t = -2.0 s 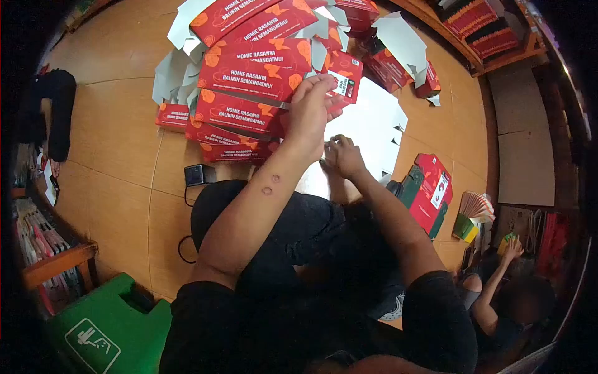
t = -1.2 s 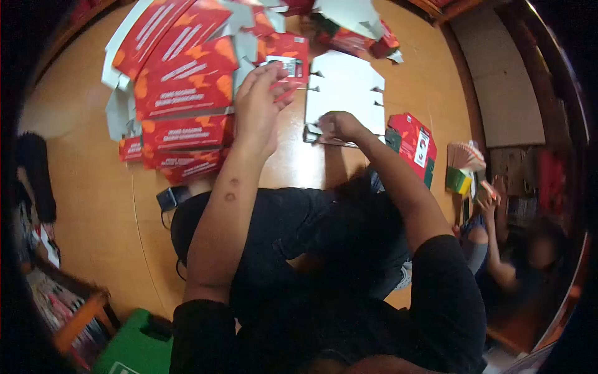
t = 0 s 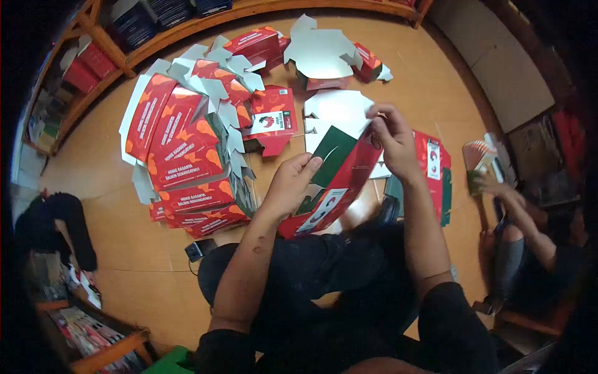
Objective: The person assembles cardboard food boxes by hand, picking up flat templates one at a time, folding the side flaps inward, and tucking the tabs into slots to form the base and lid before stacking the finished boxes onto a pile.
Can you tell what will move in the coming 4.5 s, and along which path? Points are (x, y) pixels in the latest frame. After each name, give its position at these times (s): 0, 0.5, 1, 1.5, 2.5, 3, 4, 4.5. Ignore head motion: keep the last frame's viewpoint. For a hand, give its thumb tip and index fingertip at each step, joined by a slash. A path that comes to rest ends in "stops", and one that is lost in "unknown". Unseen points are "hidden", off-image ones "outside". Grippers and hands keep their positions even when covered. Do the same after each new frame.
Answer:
red and green cardboard food box with white inside: (338, 178) (375, 181) (360, 172) (328, 146) (341, 154) (339, 164) (343, 155) (345, 168)
left hand: (317, 159)/(323, 167) (330, 171)/(334, 177) (319, 168)/(320, 171) (291, 151)/(270, 125) (308, 163)/(306, 158) (309, 161)/(308, 161) (318, 168)/(315, 165) (313, 163)/(308, 141)
right hand: (373, 120)/(368, 118) (350, 148)/(350, 141) (344, 149)/(348, 144) (368, 129)/(365, 143) (349, 159)/(356, 163) (349, 160)/(353, 164) (339, 168)/(345, 171) (349, 153)/(354, 160)

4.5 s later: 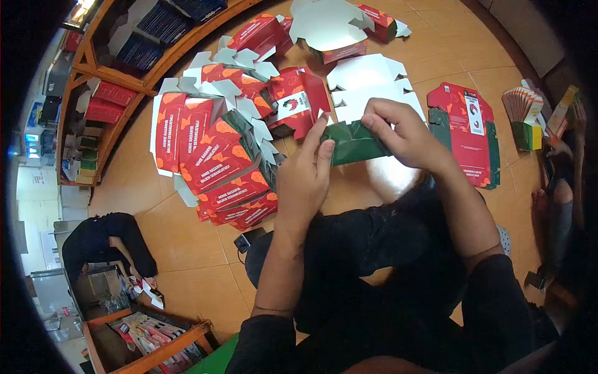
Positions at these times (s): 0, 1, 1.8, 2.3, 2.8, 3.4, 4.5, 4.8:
red and green cardboard food box with white inside: (350, 142) (352, 112) (372, 167) (377, 175) (369, 175) (368, 171) (370, 164) (369, 171)
left hand: (329, 141)/(321, 119) (276, 129)/(297, 137) (341, 142)/(342, 137) (351, 156)/(351, 162) (350, 151)/(337, 152) (359, 156)/(350, 148) (351, 156)/(346, 157) (361, 161)/(354, 162)
right hand: (364, 123)/(373, 129) (423, 60)/(422, 50) (378, 162)/(382, 150) (376, 164)/(386, 168) (365, 167)/(376, 167) (369, 160)/(366, 156) (375, 154)/(381, 142) (370, 160)/(375, 147)

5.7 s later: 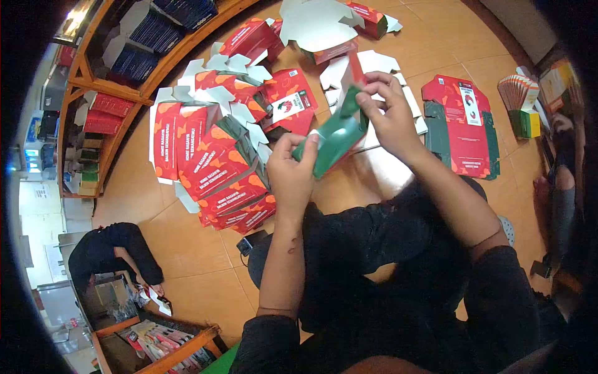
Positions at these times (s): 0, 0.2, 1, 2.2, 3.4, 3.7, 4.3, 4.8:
red and green cardboard food box with white inside: (338, 131) (335, 128) (327, 131) (336, 144) (384, 23) stops
red and green cardboard food box with white inside: (376, 84) (376, 84) (376, 84) (376, 84) (376, 84) (376, 84) (324, 131) (338, 76)
left hand: (314, 136)/(307, 145) (323, 141)/(315, 148) (254, 134)/(277, 121) (276, 135)/(290, 123) (268, 131)/(278, 124) (272, 131)/(281, 123) (272, 132)/(282, 122) (296, 133)/(263, 110)
right hand: (358, 98)/(360, 96) (347, 114)/(349, 107) (373, 95)/(377, 94) (373, 91)/(365, 92) (360, 157)/(352, 135) (353, 144)/(351, 138) (355, 166)/(351, 156) (374, 62)/(367, 48)

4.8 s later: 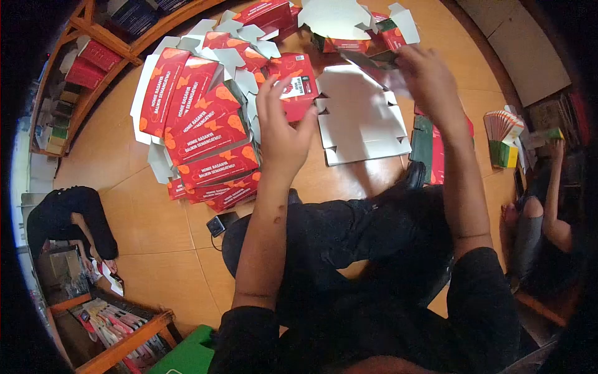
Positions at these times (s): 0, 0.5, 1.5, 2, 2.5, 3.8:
red and green cardboard food box with white inside: (374, 67) (364, 102) (376, 136) (368, 118) (358, 125) (374, 158)
left hand: (314, 110)/(288, 79) (351, 137)/(342, 133) (332, 120)/(323, 106) (338, 124)/(321, 100) (346, 124)/(339, 124) (364, 153)/(357, 140)
right hand: (402, 66)/(399, 53) (401, 83)/(396, 89) (388, 93)/(391, 99) (390, 81)/(393, 108) (375, 93)/(385, 116) (374, 152)/(369, 143)

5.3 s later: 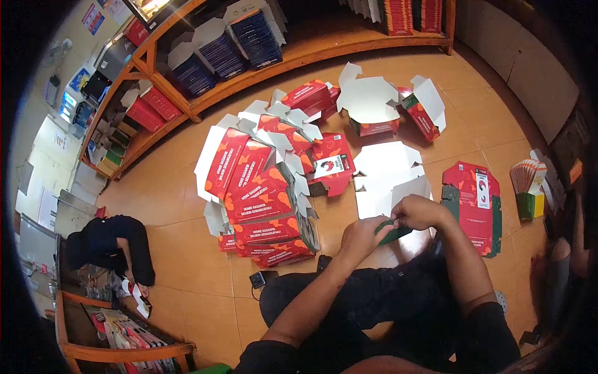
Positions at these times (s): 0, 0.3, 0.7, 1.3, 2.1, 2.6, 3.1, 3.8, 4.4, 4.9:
red and green cardboard food box with white inside: (391, 220) (388, 216) (375, 190) (368, 189) (377, 196) (356, 166) (370, 210) (355, 166) (375, 93) (375, 93)
red and green cardboard food box with white inside: (387, 168) (387, 168) (387, 168) (387, 168) (387, 168) (387, 168) (387, 168) (387, 168) (387, 168) (382, 190)
left hand: (393, 228)/(389, 219) (385, 218)/(378, 218) (362, 200)/(357, 202) (349, 193)/(345, 199) (369, 203)/(363, 209) (381, 213)/(375, 207) (330, 187)/(335, 181) (316, 186)/(314, 190) (308, 186)/(308, 182) (309, 186)/(311, 178)
right hand: (398, 225)/(397, 220) (405, 210)/(398, 201) (434, 157)/(432, 155) (399, 169)/(398, 170) (393, 182)/(398, 180) (387, 188)/(386, 177) (415, 173)/(407, 167) (408, 176)/(402, 178) (373, 238)/(371, 221) (373, 230)/(371, 219)

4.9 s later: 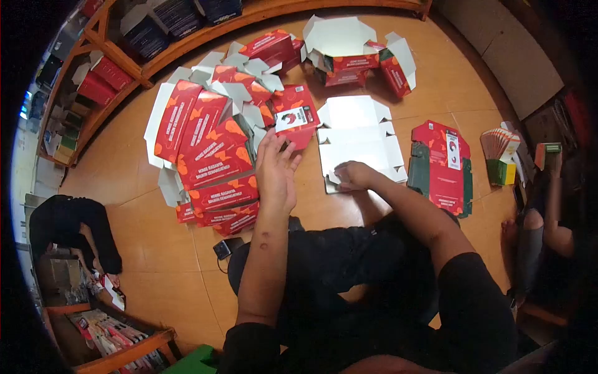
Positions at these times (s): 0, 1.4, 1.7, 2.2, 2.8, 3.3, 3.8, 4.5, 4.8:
red and green cardboard food box with white inside: (360, 140) (380, 177) (383, 169) (377, 156) (354, 162) (370, 163) (386, 155) (382, 163) (389, 163)
left hand: (272, 138)/(273, 130) (346, 162)/(356, 173) (349, 164)/(355, 181) (312, 148)/(312, 136) (319, 148)/(314, 138) (340, 161)/(326, 159) (334, 166)/(338, 171) (339, 174)/(343, 181) (346, 179)/(344, 180)
right hand: (341, 187)/(338, 175) (361, 136)/(363, 139) (361, 144)/(363, 140) (375, 140)/(380, 143) (372, 137)/(375, 142) (360, 156)/(365, 157) (365, 162)/(369, 163) (362, 168)/(365, 169) (358, 173)/(364, 174)

